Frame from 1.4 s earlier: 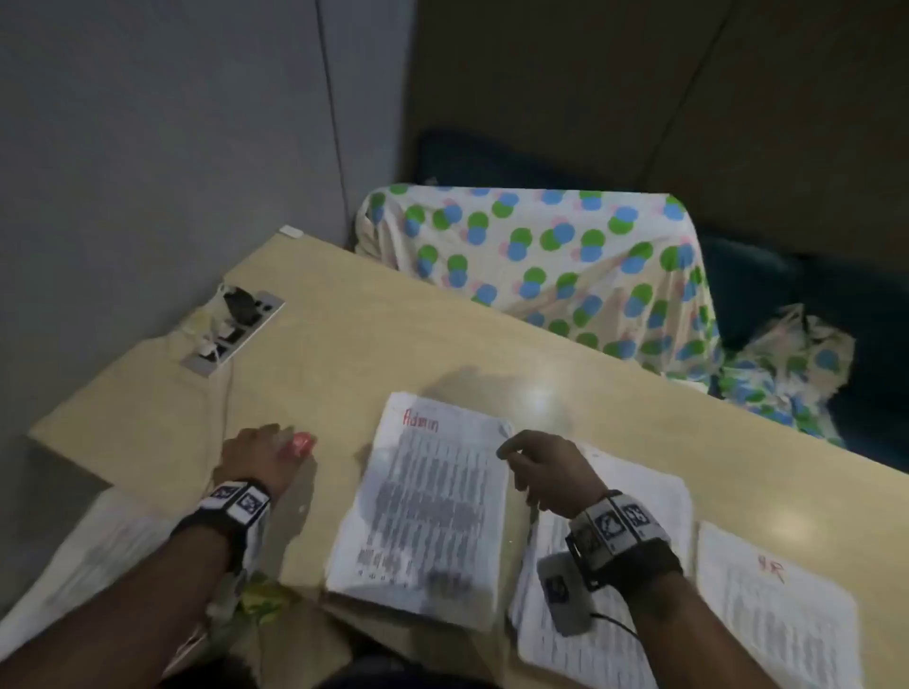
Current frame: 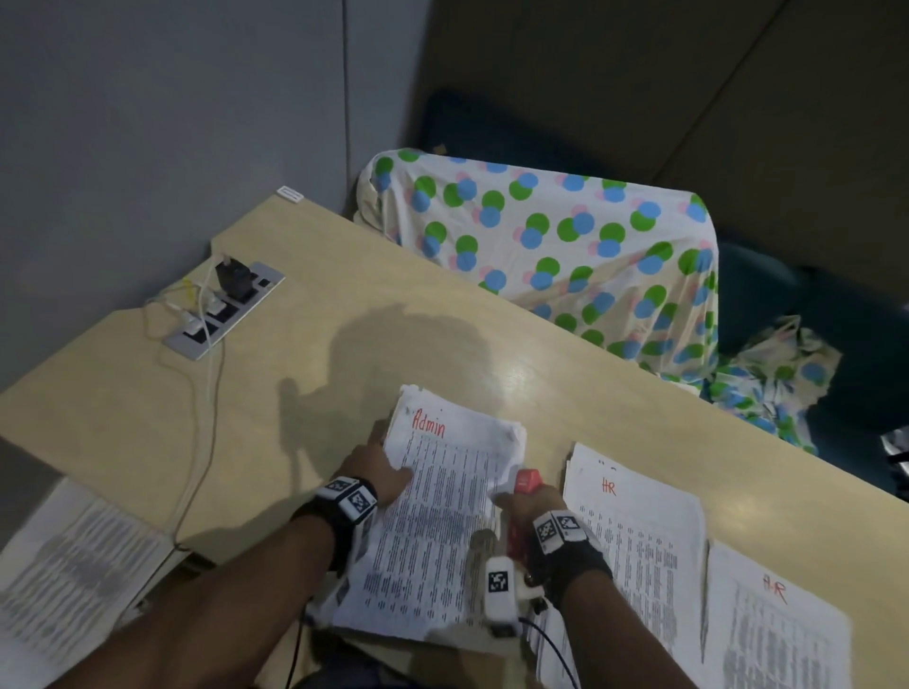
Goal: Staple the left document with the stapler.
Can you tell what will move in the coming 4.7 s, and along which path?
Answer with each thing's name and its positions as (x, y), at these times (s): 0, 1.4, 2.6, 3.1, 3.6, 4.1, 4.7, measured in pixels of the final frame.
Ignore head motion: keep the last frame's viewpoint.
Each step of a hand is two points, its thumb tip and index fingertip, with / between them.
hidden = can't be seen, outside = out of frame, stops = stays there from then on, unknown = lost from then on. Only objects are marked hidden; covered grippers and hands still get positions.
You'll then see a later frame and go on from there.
red stapler: (523, 504) (569, 459) (566, 450) (702, 452) (442, 393) (442, 380) (451, 357)
document labeled Admin: (433, 514) (465, 440) (457, 442) (462, 451) (423, 458) (424, 467) (412, 469)
left hand: (415, 472)/(393, 450) (415, 405)/(398, 365) (378, 418)/(375, 410) (382, 415)/(378, 399) (396, 408)/(399, 402) (408, 419)/(409, 408) (413, 448)/(388, 446)
right hand: (489, 500)/(503, 500) (530, 463)/(561, 436) (532, 451)/(559, 446) (640, 429)/(687, 417) (428, 369)/(444, 353) (443, 354)/(441, 342) (412, 331)/(427, 344)

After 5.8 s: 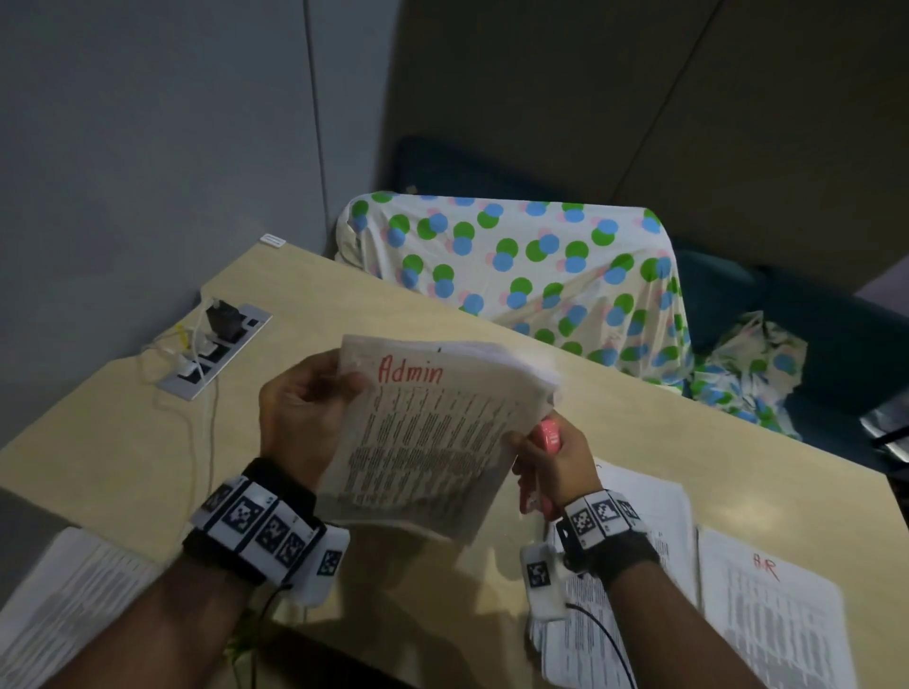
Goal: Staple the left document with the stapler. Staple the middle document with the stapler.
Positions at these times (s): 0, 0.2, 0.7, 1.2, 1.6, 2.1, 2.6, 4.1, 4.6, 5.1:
red stapler: (545, 445) (533, 460) (491, 510) (650, 566) (705, 617) (681, 601) (696, 577) (756, 526) (756, 532) (744, 537)
document labeled Admin: (429, 438) (423, 467) (407, 505) (385, 511) stops
document labeled HR: (632, 568) (632, 568) (632, 568) (632, 568) (650, 595) (653, 586) (667, 557) (724, 544) (708, 541) (712, 545)
left hand: (369, 374)/(373, 364) (354, 374)/(371, 381) (360, 460)/(359, 445) (431, 485)/(432, 463) (562, 563)/(554, 576) (588, 565)/(549, 537) (567, 540)/(576, 517) (611, 469)/(593, 463) (584, 475)/(576, 476) (590, 488)/(573, 491)
right hand: (512, 436)/(519, 434) (500, 440)/(502, 437) (470, 486)/(477, 479) (635, 550)/(638, 550) (685, 627)/(700, 619) (654, 600)/(663, 602) (673, 547)/(686, 549) (711, 506)/(781, 462) (717, 512)/(754, 485) (712, 516)/(747, 504)

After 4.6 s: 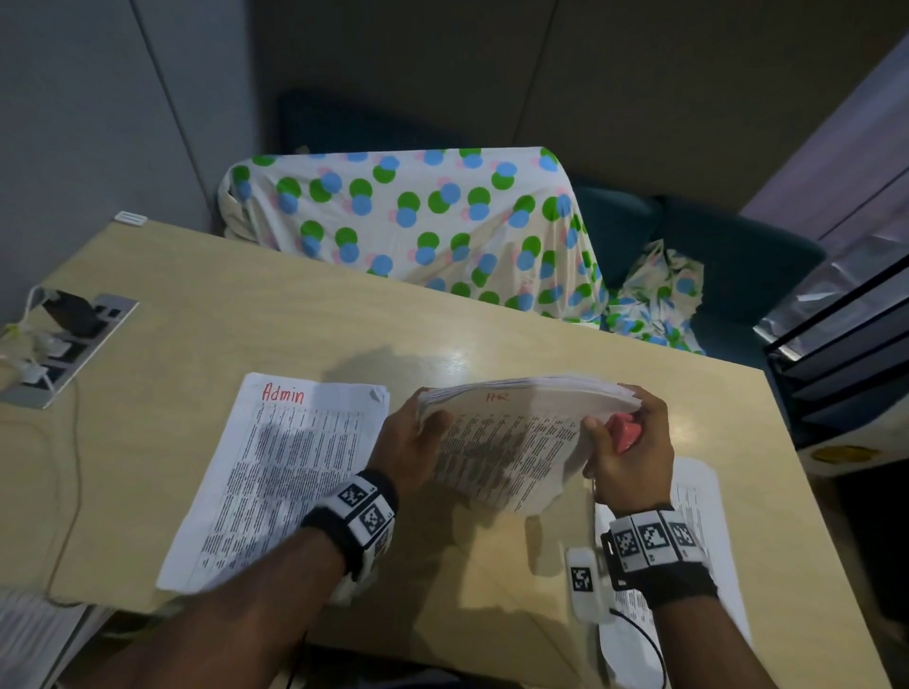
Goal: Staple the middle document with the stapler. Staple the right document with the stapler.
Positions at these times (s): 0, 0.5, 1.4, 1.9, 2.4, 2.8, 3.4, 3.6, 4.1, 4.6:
red stapler: (623, 433) (615, 440) (520, 365) (493, 375) (495, 368) (637, 346) (591, 506) (590, 508) (618, 493) hidden
document labeled HR: (514, 440) (515, 442) (486, 432) (587, 421) (596, 418) (500, 456) (505, 475) (502, 491) (500, 509) (501, 499)
document labeled HR: (689, 554) (689, 554) (689, 554) (689, 554) (689, 554) (689, 554) (689, 554) (689, 554) (689, 554) (673, 565)
left hand: (447, 407)/(456, 412) (451, 418)/(441, 425) (458, 403)/(472, 403) (459, 402)/(465, 397) (470, 427)/(465, 405) (437, 404)/(448, 402) (451, 392)/(455, 400) (454, 464)/(445, 451) (453, 487)/(445, 447) (612, 555)/(606, 557)
right hand: (590, 422)/(620, 391) (587, 426)/(617, 410) (541, 299)/(542, 308) (509, 305)/(493, 326) (498, 295)/(486, 324) (623, 289)/(637, 297) (568, 469)/(583, 483) (566, 483)/(581, 498) (591, 497)/(609, 486) (691, 617)/(721, 635)

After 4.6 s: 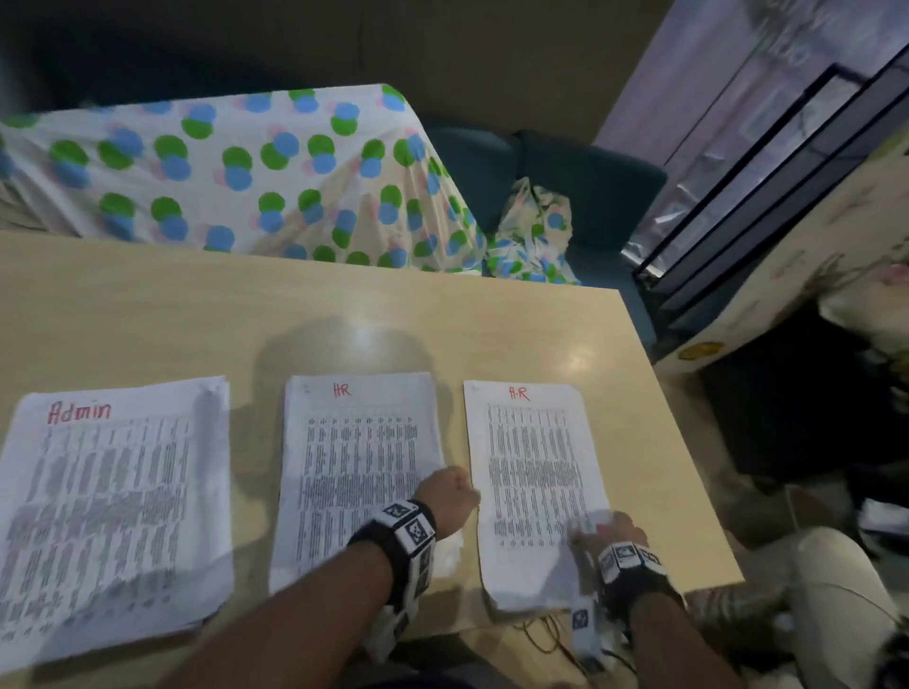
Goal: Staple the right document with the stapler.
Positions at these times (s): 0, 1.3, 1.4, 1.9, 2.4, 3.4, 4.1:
red stapler: hidden (627, 452) (640, 440) (648, 427) (658, 404) (515, 278) (469, 311)
document labeled HR: (534, 490) (594, 388) (602, 408) (615, 382) (610, 370) (448, 351) (521, 356)
left hand: (479, 496)/(473, 499) (520, 411)/(518, 405) (518, 430)/(530, 425) (553, 393)/(556, 370) (541, 374)/(553, 374) (456, 369)/(465, 352) (443, 376)/(457, 383)
right hand: (565, 529)/(593, 536) (590, 434)/(613, 418) (609, 422)/(625, 418) (615, 405)/(639, 394) (639, 370)/(645, 377) (522, 212)/(527, 203) (480, 211)/(456, 256)

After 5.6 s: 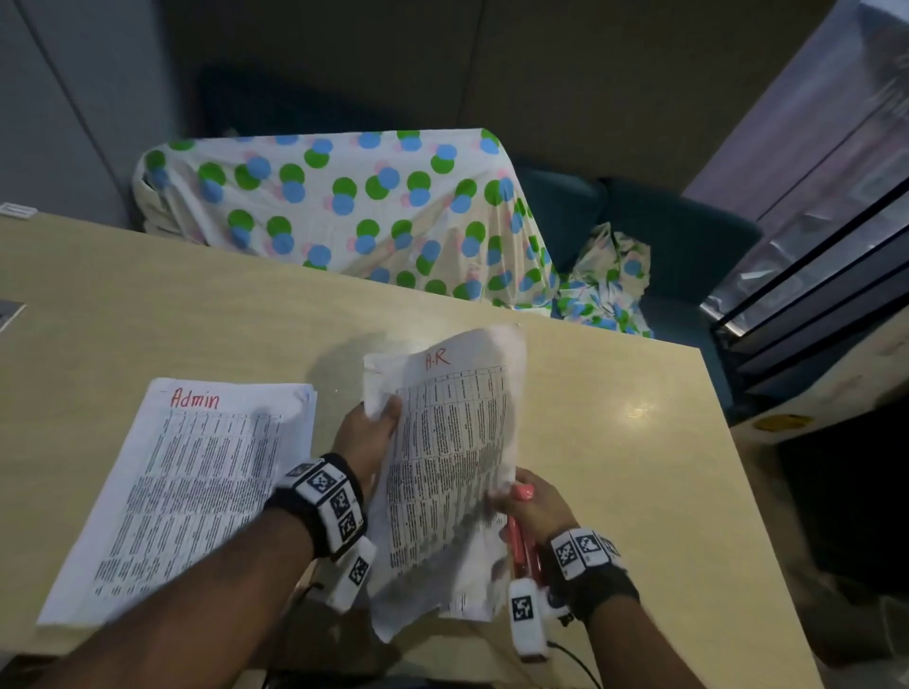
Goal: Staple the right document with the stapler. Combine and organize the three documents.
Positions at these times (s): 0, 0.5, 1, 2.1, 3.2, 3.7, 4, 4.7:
red stapler: (518, 523) (521, 541) (434, 466) outside outside stops
document labeled HR: (466, 605) hidden hidden hidden (375, 478) (325, 398) (377, 417) (381, 461)
document labeled HR: (443, 476) (434, 497) (424, 486) (424, 486) (465, 496) (494, 490) (504, 441) (438, 344)
left hand: (403, 389)/(412, 404) (377, 478)/(368, 447) (441, 459)/(429, 424) outside (385, 477)/(364, 479) (284, 365)/(293, 364) (320, 387)/(327, 384) (325, 445)/(337, 420)
right hand: (488, 496)/(494, 487) (494, 523)/(505, 521) (437, 417)/(438, 431) (358, 438)/(352, 432) (522, 515)/(527, 508) (562, 512)/(549, 502) (511, 476)/(505, 463) (452, 445)/(439, 455)

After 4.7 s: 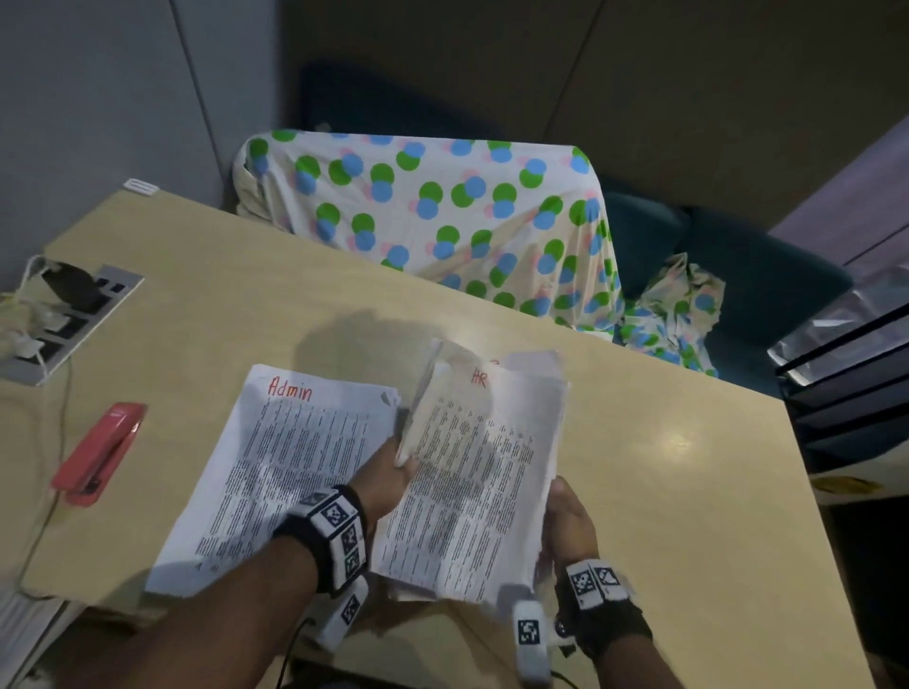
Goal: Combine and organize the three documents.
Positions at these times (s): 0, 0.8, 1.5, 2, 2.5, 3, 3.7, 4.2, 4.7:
document labeled Admin: (277, 476) (307, 490) (340, 434) (422, 496) (428, 508) (431, 515) (445, 538) (394, 478) (224, 469)
document labeled HR: (472, 480) (479, 498) (488, 503) (531, 444) hidden hidden hidden hidden hidden
left hand: (420, 457)/(429, 431) (273, 459)/(221, 458) (275, 378)/(271, 363) (377, 448)/(361, 431) (374, 460)/(384, 440) (381, 462)/(377, 441) (423, 481)/(408, 448) (354, 446)/(347, 433) (149, 464)/(144, 418)
right hand: (545, 475)/(527, 482) (528, 501)/(545, 489) (532, 510)/(551, 496) (512, 503)/(520, 488) (510, 484)/(505, 491) (495, 499)/(504, 474) (515, 487)/(532, 455) (449, 457)/(467, 437) (281, 486)/(315, 442)

